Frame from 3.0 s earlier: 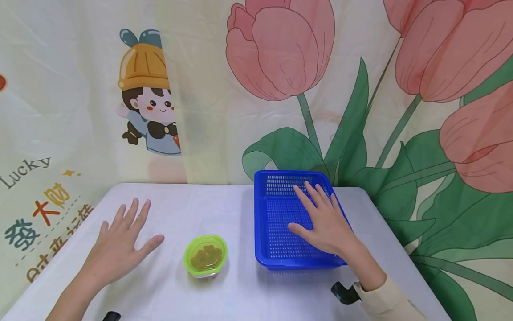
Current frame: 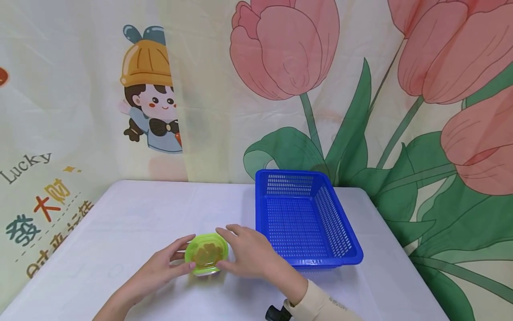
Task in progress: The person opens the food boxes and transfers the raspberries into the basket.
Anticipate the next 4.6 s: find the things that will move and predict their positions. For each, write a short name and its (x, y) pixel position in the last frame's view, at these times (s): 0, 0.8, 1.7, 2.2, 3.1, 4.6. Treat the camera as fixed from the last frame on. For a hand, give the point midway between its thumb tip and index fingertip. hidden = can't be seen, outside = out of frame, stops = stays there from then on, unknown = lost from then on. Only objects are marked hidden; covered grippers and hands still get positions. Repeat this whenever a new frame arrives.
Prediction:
right hand: (206, 244) (206, 251) (199, 253) (201, 258) stops

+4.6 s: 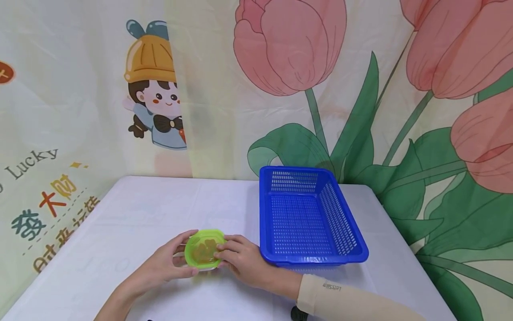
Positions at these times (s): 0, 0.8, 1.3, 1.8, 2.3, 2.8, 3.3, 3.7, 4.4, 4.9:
green plastic lid: (205, 249) (205, 248) (205, 248) (205, 247) (205, 248) (202, 240) (202, 238) (208, 229) (218, 207) (222, 185)
right hand: (204, 256) (204, 255) (205, 254) (206, 254) (204, 253) (205, 244) (205, 241) (207, 232) (221, 196) (223, 178)

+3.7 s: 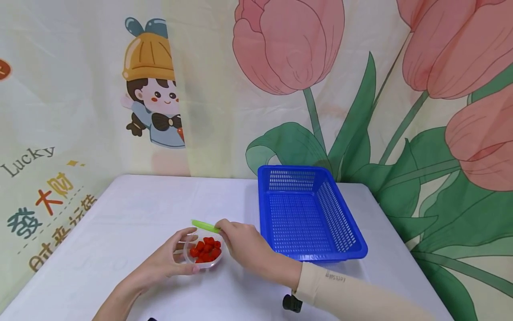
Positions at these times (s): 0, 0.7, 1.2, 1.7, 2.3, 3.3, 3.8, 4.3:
green plastic lid: (207, 226) (217, 205) (221, 183) (222, 181) (218, 191) (224, 204) (221, 210) (221, 210)
right hand: (205, 230) (220, 194) (222, 176) (223, 178) (217, 192) (221, 201) (216, 198) (208, 200)

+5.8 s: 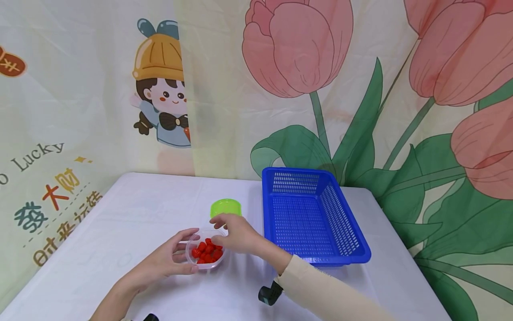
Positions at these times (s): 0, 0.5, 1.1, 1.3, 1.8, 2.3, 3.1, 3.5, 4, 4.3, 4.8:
red raspberry: hidden hidden hidden hidden hidden hidden (204, 247) (208, 237) (239, 198) (263, 179) (277, 181)
right hand: (199, 229) (197, 235) (194, 239) (192, 239) (192, 241) (190, 243) (190, 243) (195, 234) (225, 197) (249, 180) (263, 182)

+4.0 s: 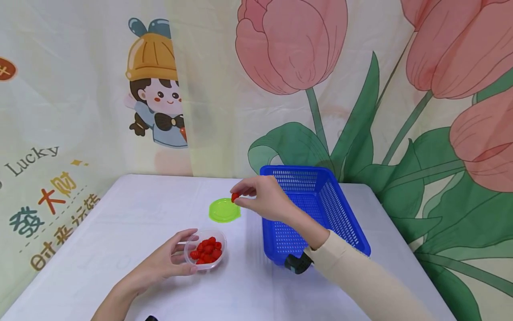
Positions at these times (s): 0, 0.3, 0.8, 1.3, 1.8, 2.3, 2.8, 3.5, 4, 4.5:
red raspberry: (235, 197) (259, 178) (275, 180) (276, 190) (277, 203) (277, 208) stops
right hand: (222, 197) (246, 179) (261, 180) (263, 191) (264, 202) (263, 208) (264, 209) (264, 209) (263, 197) (241, 203)

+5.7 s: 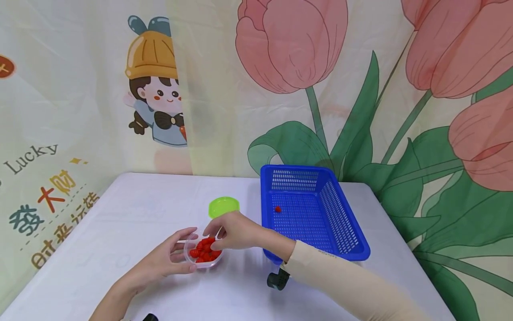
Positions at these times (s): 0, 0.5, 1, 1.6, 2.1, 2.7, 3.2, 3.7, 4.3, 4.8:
red raspberry: hidden hidden hidden hidden (193, 254) (195, 253) (199, 249) (209, 234) (252, 195) (272, 186)
right hand: (197, 240) (191, 243) (186, 248) (183, 250) (181, 249) (184, 248) (190, 246) (199, 233) (239, 196) (259, 186)

